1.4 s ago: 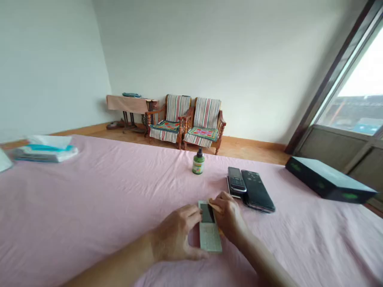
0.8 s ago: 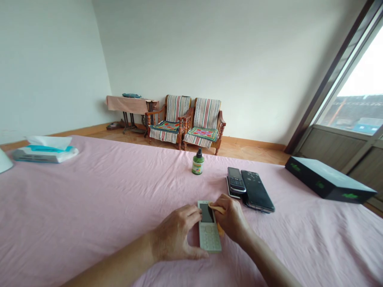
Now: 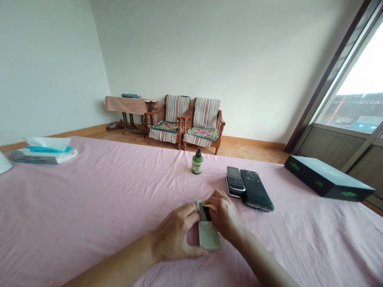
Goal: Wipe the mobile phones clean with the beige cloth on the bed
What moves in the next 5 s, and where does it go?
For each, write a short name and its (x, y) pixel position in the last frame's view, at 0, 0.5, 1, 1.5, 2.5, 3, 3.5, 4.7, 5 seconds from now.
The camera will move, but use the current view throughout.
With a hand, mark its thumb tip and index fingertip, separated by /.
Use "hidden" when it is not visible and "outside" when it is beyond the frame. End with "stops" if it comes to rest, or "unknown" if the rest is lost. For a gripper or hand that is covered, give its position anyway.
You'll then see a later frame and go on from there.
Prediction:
beige cloth: (209, 206) (206, 208) (205, 209) (206, 211) (207, 209) (204, 218) (208, 223) (220, 218) (224, 214)
left hand: (207, 261)/(210, 226) (205, 254)/(202, 195) (204, 256)/(200, 191) (205, 255)/(201, 192) (204, 256)/(201, 192) (204, 257)/(201, 193) (204, 257)/(203, 193) (206, 259)/(202, 195) (206, 260)/(204, 197)
right hand: (212, 207)/(203, 209) (206, 204)/(197, 209) (206, 208)/(198, 215) (210, 211)/(198, 215) (206, 206)/(199, 215) (210, 218)/(201, 227) (212, 224)/(199, 230) (224, 216)/(215, 223) (226, 213)/(218, 222)

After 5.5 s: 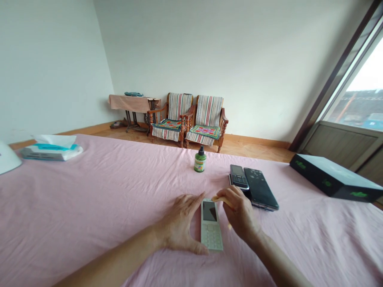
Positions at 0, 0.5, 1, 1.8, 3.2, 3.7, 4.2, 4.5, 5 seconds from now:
beige cloth: (223, 201) (217, 209) (217, 206) (217, 206) (210, 221) (207, 218) (209, 205) (208, 204) (219, 206)
left hand: (208, 256)/(207, 195) (209, 256)/(207, 196) (209, 257)/(207, 195) (208, 258)/(208, 196) (207, 258)/(207, 192) (207, 256)/(205, 187) (210, 257)/(205, 207) (212, 257)/(202, 213) (210, 258)/(206, 207)
right hand: (227, 202)/(216, 201) (222, 209)/(212, 216) (223, 206)/(214, 211) (219, 205)/(211, 210) (213, 220)/(203, 230) (209, 215)/(204, 227) (212, 206)/(202, 210) (212, 206)/(204, 211) (222, 206)/(213, 212)

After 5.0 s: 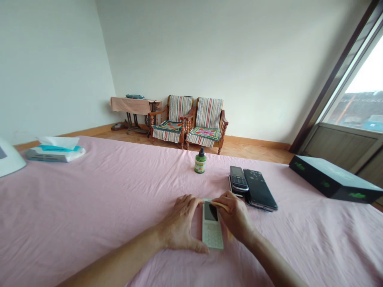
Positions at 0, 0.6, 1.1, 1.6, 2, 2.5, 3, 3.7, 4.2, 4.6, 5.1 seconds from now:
beige cloth: (219, 206) (215, 219) (210, 230) (207, 229) (207, 229) (213, 230) (212, 230) (215, 231) (214, 227) (213, 230) (216, 232)
left hand: (210, 257)/(206, 208) (208, 256)/(207, 200) (207, 253)/(210, 199) stops
right hand: (221, 207)/(213, 213) (220, 223)/(209, 227) (209, 230)/(207, 243) (208, 226)/(205, 240) (208, 226)/(206, 242) (214, 227)/(209, 239) (215, 228)/(209, 238) (216, 227)/(211, 239) (216, 226)/(209, 235) (214, 230)/(205, 239) (216, 232)/(208, 243)

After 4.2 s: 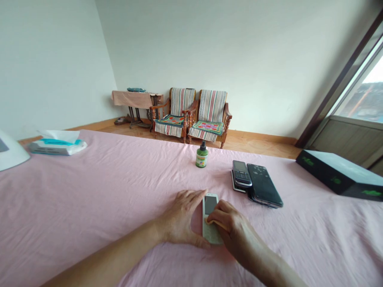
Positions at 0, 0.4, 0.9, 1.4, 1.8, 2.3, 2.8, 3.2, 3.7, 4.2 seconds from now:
beige cloth: (215, 223) (214, 226) (217, 228) (216, 227) (224, 230) (224, 230) (215, 226) (215, 228) (222, 230) (227, 231)
left hand: (209, 248)/(210, 193) (209, 249)/(210, 193) (208, 245)/(211, 192) (213, 251)/(211, 189) (215, 253)/(213, 192) stops
right hand: (217, 222)/(209, 231) (214, 225)/(205, 235) (217, 228)/(208, 239) (213, 225)/(204, 234) (226, 231)/(215, 240) (225, 233)/(213, 241) (217, 223)/(208, 234) (219, 227)/(211, 240) (222, 231)/(216, 246) (228, 230)/(216, 240)

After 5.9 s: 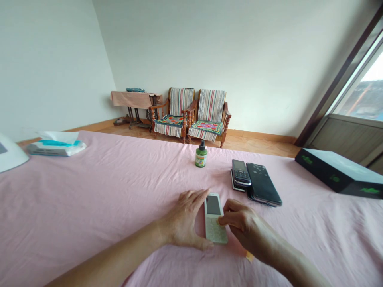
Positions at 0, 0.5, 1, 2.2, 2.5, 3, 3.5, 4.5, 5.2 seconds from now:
beige cloth: (223, 223) (221, 221) (219, 221) (224, 221) (229, 222) (234, 220) stops

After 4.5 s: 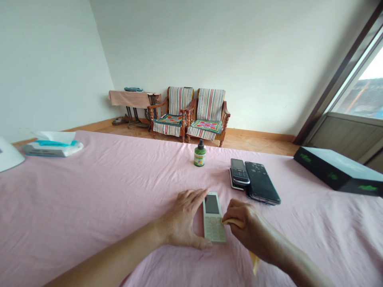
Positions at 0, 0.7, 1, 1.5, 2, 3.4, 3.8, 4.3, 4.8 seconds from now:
beige cloth: (233, 222) (232, 222) (232, 223) (227, 223) (229, 226) (232, 225) (236, 228) (230, 230) (228, 230)
right hand: (234, 224)/(221, 232) (231, 223)/(218, 231) (230, 224)/(218, 233) (226, 222)/(218, 234) (228, 224)/(219, 235) (234, 227)/(222, 235) (240, 233)/(226, 239) (234, 232)/(223, 244) (228, 230)/(219, 243)

